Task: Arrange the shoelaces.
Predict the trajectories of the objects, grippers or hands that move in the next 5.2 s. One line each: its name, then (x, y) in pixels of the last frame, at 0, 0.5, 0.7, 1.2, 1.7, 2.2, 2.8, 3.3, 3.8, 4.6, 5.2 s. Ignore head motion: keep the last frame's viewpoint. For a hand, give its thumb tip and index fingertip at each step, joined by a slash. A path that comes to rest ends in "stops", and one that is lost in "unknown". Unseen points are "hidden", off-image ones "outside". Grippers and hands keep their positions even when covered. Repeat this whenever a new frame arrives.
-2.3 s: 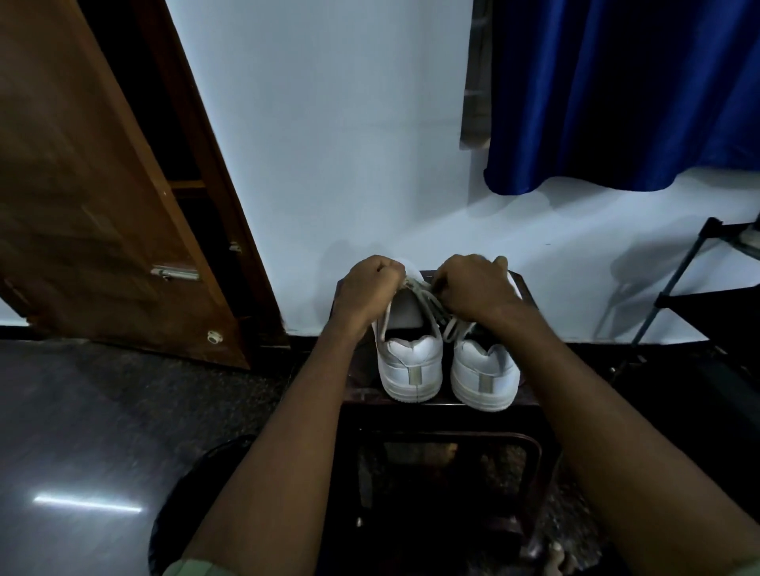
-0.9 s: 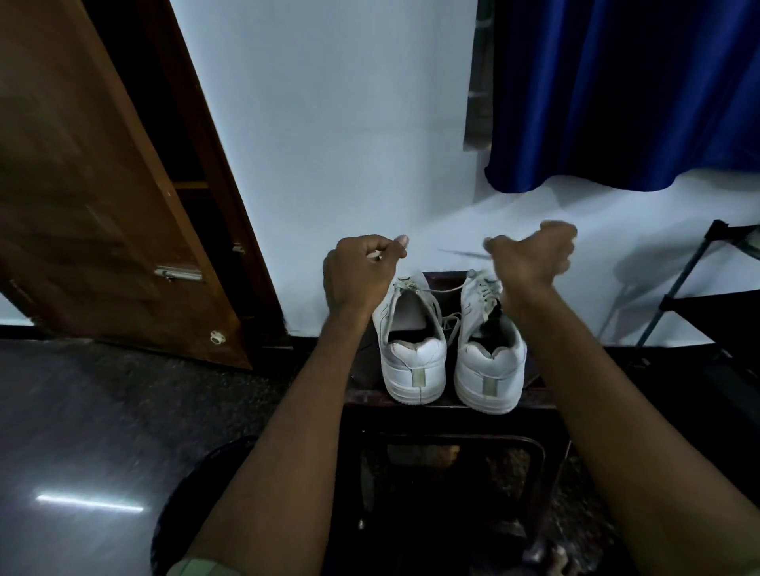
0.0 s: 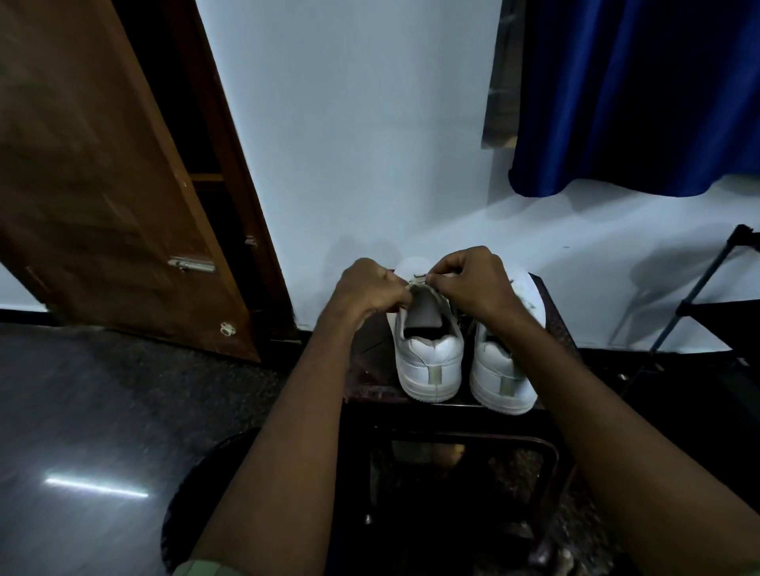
white shoelace: (418, 281) (408, 288) (408, 288) (405, 284) (407, 283) (440, 263) (423, 276) (412, 282) (418, 281) (417, 282) (437, 268)
left hand: (408, 305)/(406, 296) (396, 303)/(397, 294) (397, 302)/(397, 294) (403, 288)/(398, 289) (368, 257)/(374, 250) (396, 281)/(389, 300) (393, 245)/(375, 261) (377, 214)/(370, 249) (398, 261)/(373, 275) (386, 265)/(390, 265) (442, 228)/(452, 270)
right hand: (432, 278)/(428, 280) (425, 285)/(417, 285) (421, 285)/(416, 285) (414, 287)/(412, 286) (426, 291)/(419, 276) (479, 201)/(460, 246) (442, 249)/(435, 240) (418, 303)/(423, 268) (435, 288)/(431, 286) (426, 276)/(456, 307) (453, 238)/(447, 222)

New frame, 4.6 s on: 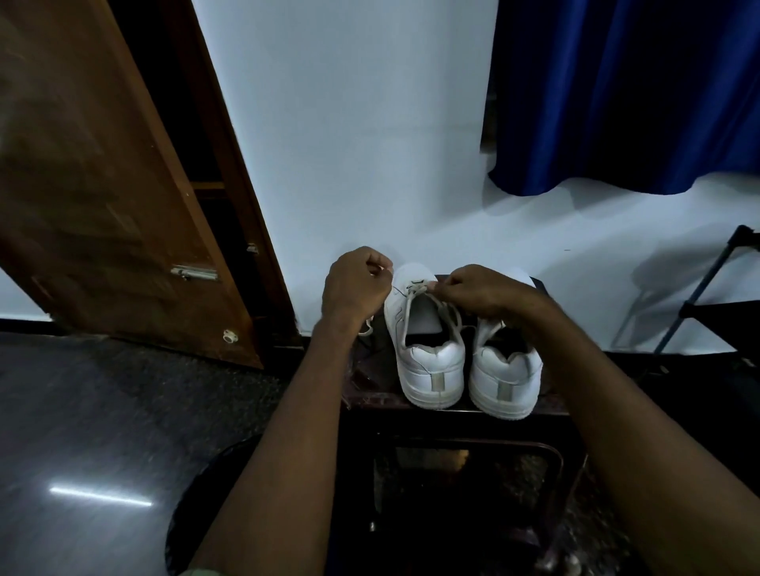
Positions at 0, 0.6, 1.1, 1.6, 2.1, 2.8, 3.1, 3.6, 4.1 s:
white shoelace: (418, 287) (438, 274) (421, 285) (444, 290) (430, 281) (414, 288) (407, 291) (400, 298) (406, 299)
left hand: (387, 271)/(390, 271) (442, 234)/(452, 275) (429, 241)/(435, 268) (406, 241)/(404, 269) (416, 246)/(408, 263) (409, 308)/(402, 307) (392, 311)/(394, 308) (393, 314)/(397, 307) (389, 317)/(395, 312)
right hand: (426, 281)/(457, 312) (452, 244)/(447, 228) (427, 273)/(415, 250) (487, 273)/(486, 260) (447, 261)/(445, 263) (426, 288)/(420, 282) (432, 294)/(418, 288) (414, 300)/(403, 297) (413, 302)/(406, 300)

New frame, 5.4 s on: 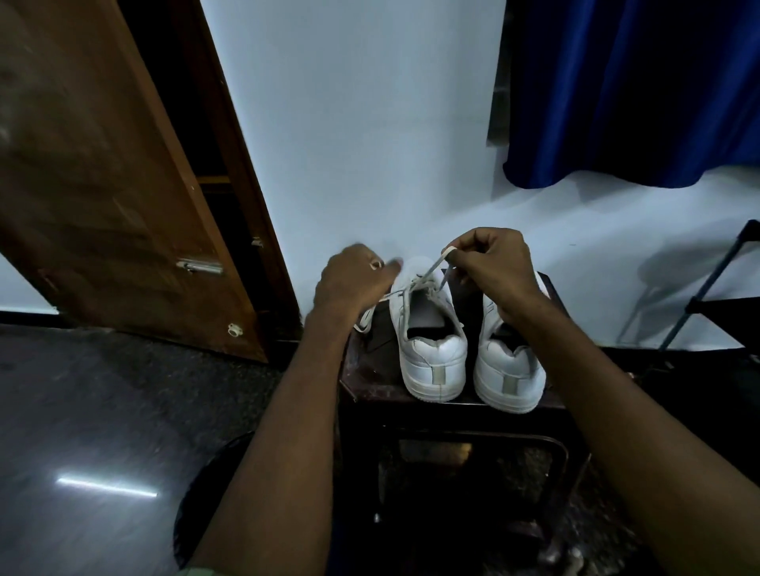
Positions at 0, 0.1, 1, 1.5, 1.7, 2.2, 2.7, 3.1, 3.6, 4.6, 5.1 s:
white shoelace: (422, 279) (426, 276) (416, 287) (411, 277) (423, 277) (420, 277) (428, 278) (423, 276) (420, 275) (452, 277) (451, 277)
left hand: (398, 256)/(380, 276) (407, 279)/(381, 310) (399, 312)/(376, 313) (412, 232)/(411, 267) (407, 229)/(403, 267) (418, 237)/(412, 270) (416, 232)/(412, 264) (425, 242)/(420, 270) (417, 254)/(432, 262) (450, 288)/(454, 279) (458, 290)/(460, 279)
right hand: (451, 255)/(451, 256) (446, 260)/(444, 261) (444, 294)/(442, 287) (415, 280)/(406, 260) (446, 232)/(436, 234) (434, 247)/(436, 265) (474, 213)/(470, 231) (424, 260)/(423, 260) (431, 299)/(450, 293) (458, 298)/(451, 299) (457, 301)/(452, 298)

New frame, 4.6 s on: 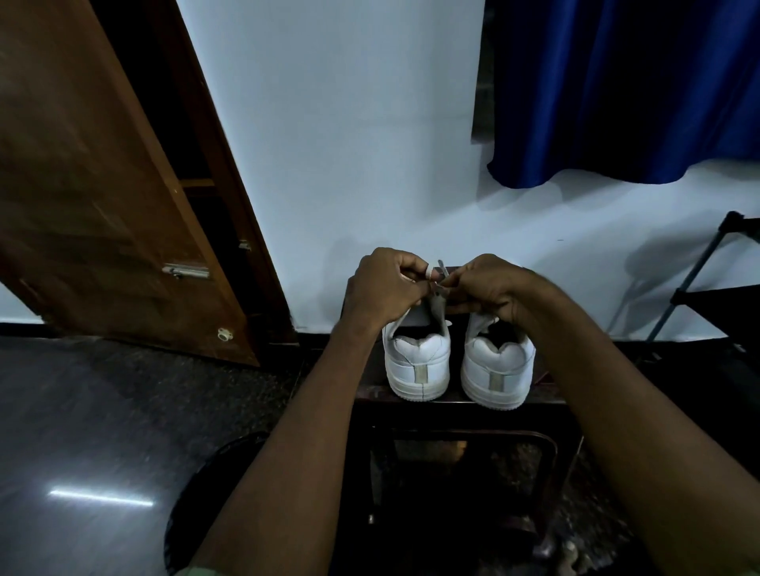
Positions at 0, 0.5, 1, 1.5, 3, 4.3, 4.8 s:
white shoelace: (437, 276) (436, 275) (417, 277) (408, 274) (420, 286) stops
left hand: (435, 287)/(439, 278) (442, 289)/(445, 277) (405, 234)/(404, 236) (391, 217)/(393, 236) (414, 304)/(415, 279) (399, 278)/(402, 276) (408, 291)/(412, 293)
right hand: (445, 296)/(438, 297) (442, 300)/(438, 297) (488, 259)/(483, 263) (449, 301)/(450, 302) (438, 293)/(453, 297) (436, 287)/(427, 279) (434, 291)/(427, 288)

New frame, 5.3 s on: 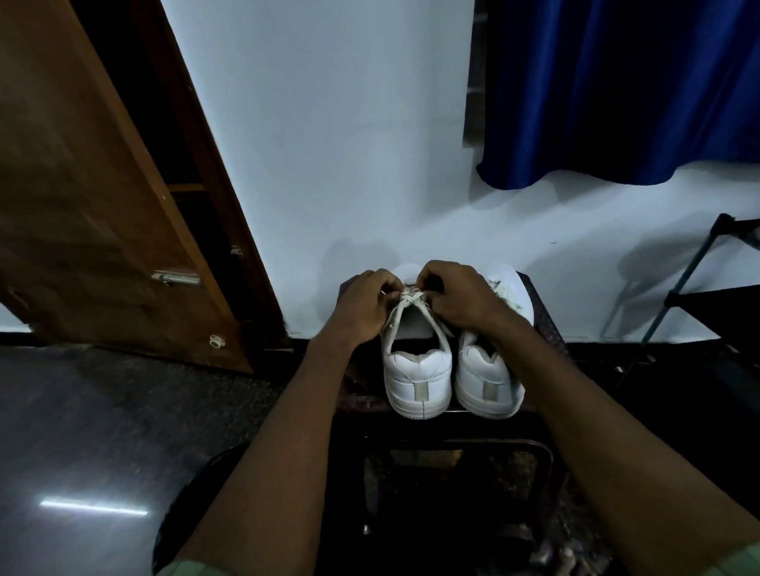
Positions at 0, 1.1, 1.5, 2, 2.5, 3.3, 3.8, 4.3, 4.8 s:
left hand: (393, 295)/(399, 294) (386, 283)/(391, 286) (392, 285)/(395, 287) (398, 305)/(402, 302) (395, 294)/(399, 296) (382, 277)/(388, 314) (317, 266)/(314, 285) (388, 264)/(386, 282) (392, 285)/(378, 306)
right hand: (428, 295)/(421, 290) (433, 282)/(426, 283) (432, 286)/(425, 288) (427, 301)/(420, 297) (424, 299)/(428, 299) (429, 304)/(442, 324) (507, 252)/(499, 266) (500, 243)/(487, 263) (468, 236)/(501, 263)

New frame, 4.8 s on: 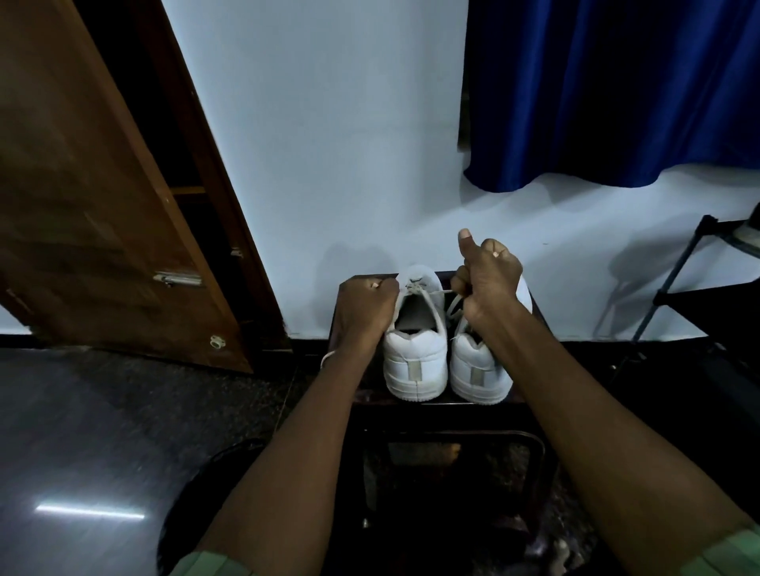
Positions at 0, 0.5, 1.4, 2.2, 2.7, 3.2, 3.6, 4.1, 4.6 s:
white shoelace: (417, 286) (414, 289) (415, 285) (423, 248) (434, 166) (432, 71) (432, 63) (425, 39) (423, 52)
left hand: (390, 284)/(376, 304) (393, 284)/(383, 311) (400, 270)/(386, 307) (426, 166)/(407, 208) outside/(412, 49) outside outside outside outside
right hand: (463, 237)/(494, 262) (428, 285)/(455, 306) (433, 255)/(452, 286) (423, 202)/(427, 207) outside/(451, 9) outside outside outside outside

